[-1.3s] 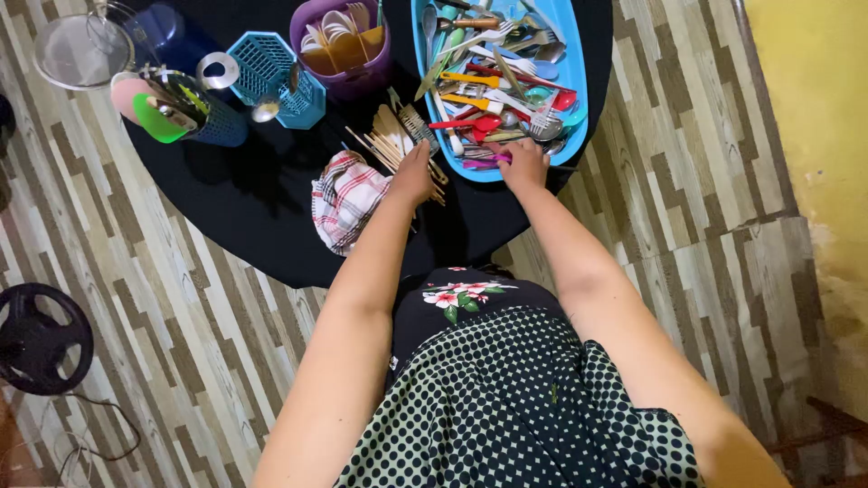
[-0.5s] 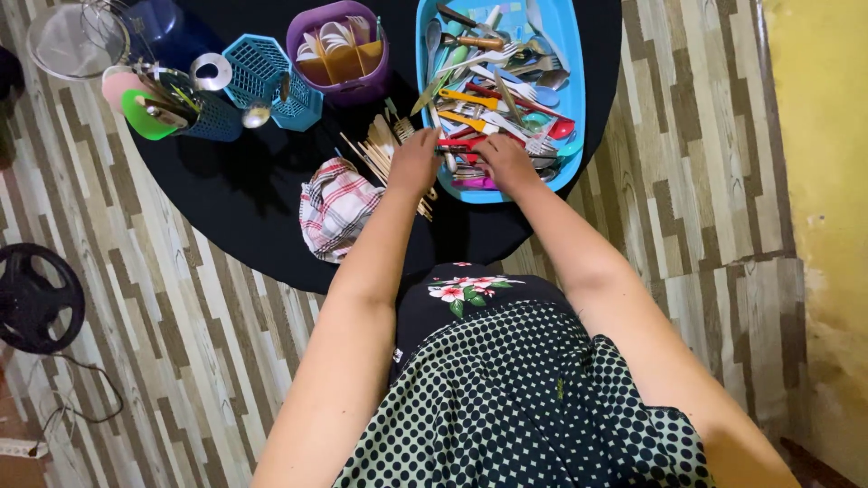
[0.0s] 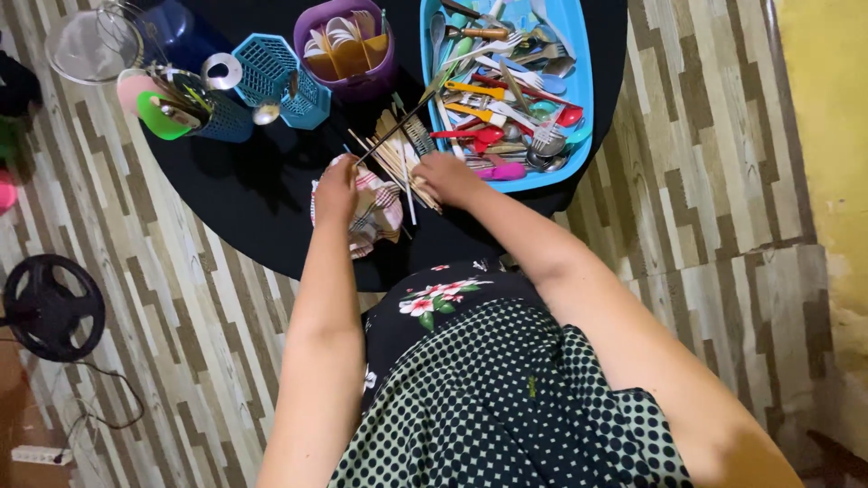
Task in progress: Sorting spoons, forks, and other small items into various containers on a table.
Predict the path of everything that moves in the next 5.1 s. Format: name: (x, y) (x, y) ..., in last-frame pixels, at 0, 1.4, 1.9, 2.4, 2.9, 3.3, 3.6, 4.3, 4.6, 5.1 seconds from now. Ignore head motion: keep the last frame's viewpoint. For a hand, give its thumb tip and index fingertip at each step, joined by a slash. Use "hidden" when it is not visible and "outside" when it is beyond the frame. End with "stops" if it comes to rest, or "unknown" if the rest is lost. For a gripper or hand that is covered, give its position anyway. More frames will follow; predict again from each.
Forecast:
red and white plaid cloth: (369, 210) (357, 114) (373, 107) (377, 183) (368, 199) (373, 200) (352, 180) (319, 200) stops
black chopsticks: (393, 131) hidden hidden hidden (316, 138) (276, 118) (309, 122) (384, 55) (273, 74) (300, 64)
left hand: (354, 168)/(358, 163) (343, 155)/(325, 182) (346, 147)/(344, 169) (340, 132)/(334, 104) (284, 91)/(301, 79) (194, 84)/(191, 53) (235, 105)/(207, 96) (327, 130)/(332, 124) (331, 139)/(330, 126) (323, 157)/(324, 143)
right hand: (417, 185)/(414, 173) (402, 92)/(411, 97) (412, 75)/(409, 82) (362, 145)/(376, 152) (371, 143)/(368, 150) (377, 165)/(381, 162) (355, 166)/(359, 119) (395, 37)/(398, 28) (307, 32)/(312, 28) (288, 33)/(284, 34)

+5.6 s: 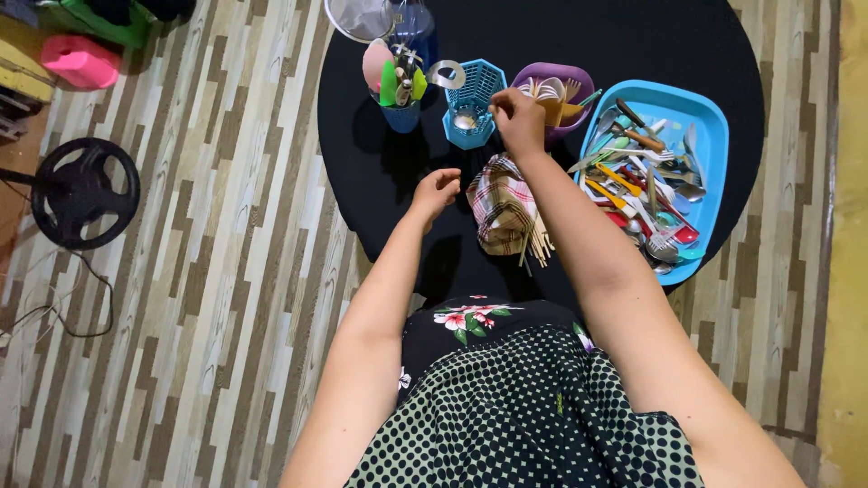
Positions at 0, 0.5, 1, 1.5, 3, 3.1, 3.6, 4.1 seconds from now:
left hand: (458, 183)/(461, 172) (483, 190)/(483, 179) (509, 216)/(513, 203) (505, 231)/(507, 215) (498, 218)/(512, 212) (498, 216)/(513, 211) (505, 210)/(520, 204) (528, 178)/(538, 202)
right hand: (492, 105)/(489, 100) (521, 156)/(519, 143) (574, 216)/(574, 211) (546, 198)/(539, 169) (561, 235)/(564, 232) (562, 237)/(565, 233) (561, 227)/(565, 227) (539, 200)/(543, 192)

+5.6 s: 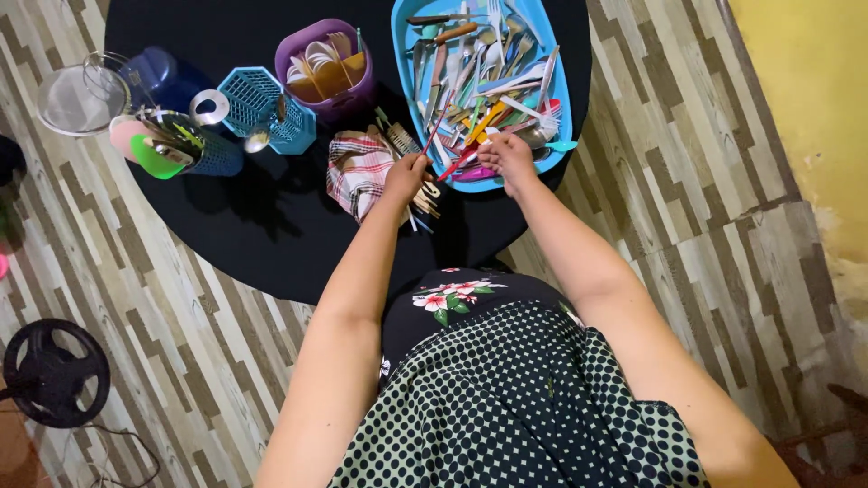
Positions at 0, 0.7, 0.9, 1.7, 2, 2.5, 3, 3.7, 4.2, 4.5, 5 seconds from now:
red and white plaid cloth: (357, 174) (357, 174) (357, 174) (357, 174) (357, 174) (357, 174) (388, 163) (419, 148) (405, 150) (414, 112) (423, 73)
red chopstick: (435, 129) (420, 131) (418, 126) (402, 138) (377, 144) (385, 122) (366, 142) (409, 116) (429, 81) (428, 91) (426, 108)
red chopstick: hidden hidden hidden hidden hidden (364, 123) (379, 157) (414, 130) (445, 80) (440, 90) (433, 109)
red plastic spoon: (458, 163) (507, 66) (502, 79) stops
left hand: (426, 157)/(433, 161) (415, 157)/(423, 156) (412, 154)/(420, 153) (397, 177)/(404, 170) (385, 177)/(392, 171) (397, 152)/(402, 153) (374, 184)/(377, 184) (405, 160)/(408, 162) (421, 154)/(425, 159) (423, 136)/(432, 148) (429, 131)/(433, 138)
right hand: (491, 136)/(490, 137) (488, 109)/(494, 106) (497, 124)/(504, 123) (457, 134)/(459, 132) (440, 137)/(445, 135) (395, 180)/(400, 181) (428, 188)/(425, 162) (435, 119)/(438, 103) (408, 136)/(411, 120) (418, 92)/(424, 76) (437, 36)/(442, 29)

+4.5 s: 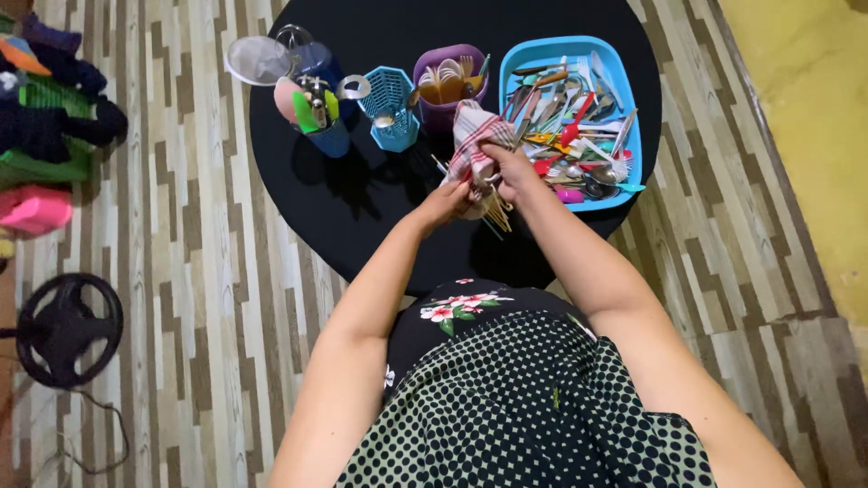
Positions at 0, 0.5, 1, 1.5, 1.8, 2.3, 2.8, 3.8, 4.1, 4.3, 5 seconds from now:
red and white plaid cloth: (479, 146) (499, 115) (500, 106) (467, 153) (461, 165) (454, 165) (456, 169) (444, 181) (450, 181) (447, 186) (439, 172)
red chopstick: (484, 148) (480, 159) (483, 157) (455, 119) (433, 89) (433, 110) (437, 117) (424, 137) (430, 144) (432, 142) (425, 157)
red chopstick: (495, 150) (486, 161) (489, 159) (460, 119) (437, 89) (441, 109) (445, 116) (428, 135) (434, 142) (436, 142) (430, 155)
left hand: (471, 183)/(476, 196) (479, 178)/(480, 186) (479, 171)/(482, 181) (444, 113)/(438, 90) (441, 88)/(456, 93) (451, 111)/(455, 103) (455, 122)/(455, 115) (425, 121)/(428, 115) (433, 131)/(436, 128) (449, 153)/(444, 146) (416, 132)/(414, 124)
right hand: (477, 146)/(484, 136) (505, 105)/(508, 102) (506, 93)/(512, 91) (480, 158)/(462, 131) (461, 172)/(446, 142) (466, 170)/(448, 140) (467, 171)/(445, 130) (462, 193)/(443, 158) (462, 189)/(444, 155) (455, 188)/(438, 153) (459, 198)/(449, 159)

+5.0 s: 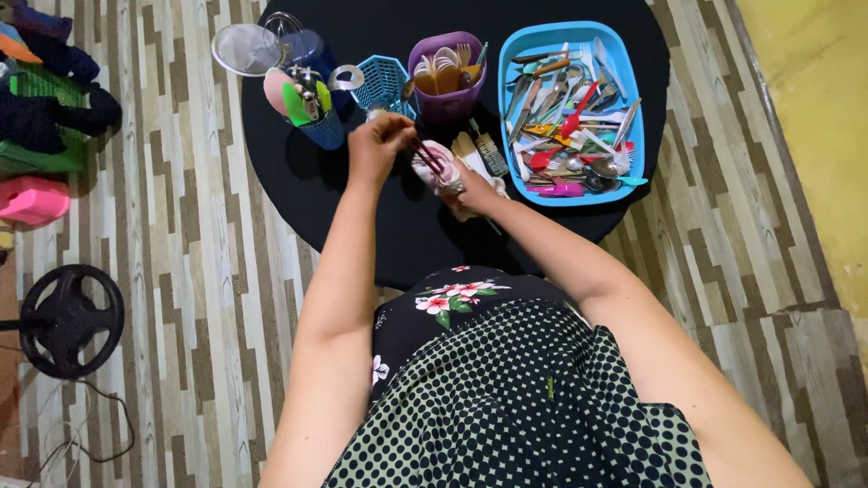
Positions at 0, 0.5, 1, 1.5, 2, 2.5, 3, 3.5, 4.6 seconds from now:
red and white plaid cloth: (439, 171) (475, 218) stops
red chopstick: (425, 157) (404, 128) (396, 94) (412, 96) (424, 97) stops
red chopstick: (430, 155) (408, 126) (398, 96) (415, 98) (427, 99) stops
round metal serving spoon: hidden (625, 182) (625, 182) (625, 182) (625, 182) (625, 182) (625, 182) hidden (505, 130)
left hand: (416, 131)/(414, 123) (390, 89)/(390, 81) (392, 44)/(397, 33) (418, 87)/(424, 78) (401, 131)/(402, 114) (469, 192)/(475, 177) (523, 226)/(534, 196) (524, 231)/(531, 205) (496, 152)/(492, 110)
right hand: (459, 197)/(449, 157) (432, 136)/(438, 116) (387, 50)/(400, 57) (422, 99)/(426, 93) (431, 87)/(435, 64) (515, 176)/(516, 166) (598, 216)/(600, 207) (591, 223)/(601, 210) (508, 121)/(515, 126)

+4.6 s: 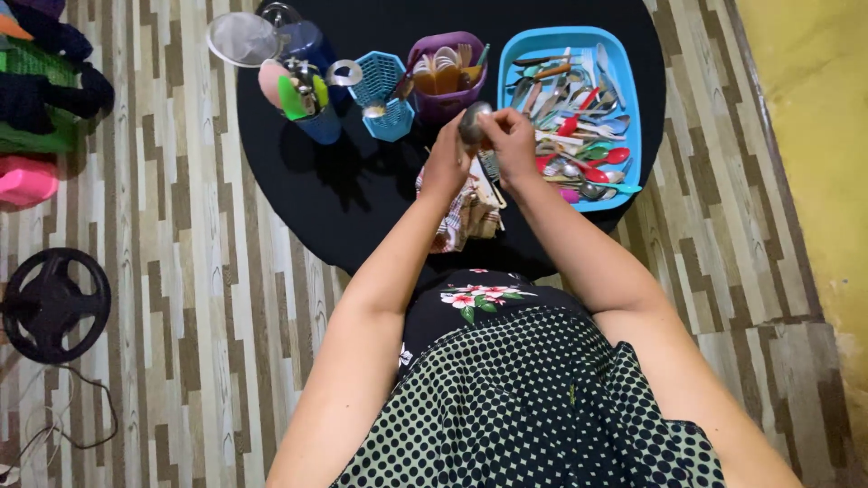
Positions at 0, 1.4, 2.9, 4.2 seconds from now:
red and white plaid cloth: (461, 214) (462, 148) (445, 110) (418, 165)
round metal serving spoon: (475, 125) (467, 138) (448, 122) (454, 119)
left hand: (468, 146)/(464, 105) (461, 145)/(467, 155) (448, 140)/(454, 154) (434, 180)/(426, 178)
right hand: (479, 116)/(485, 121) (469, 94)/(468, 91) (459, 86)/(468, 73) (428, 136)/(442, 146)

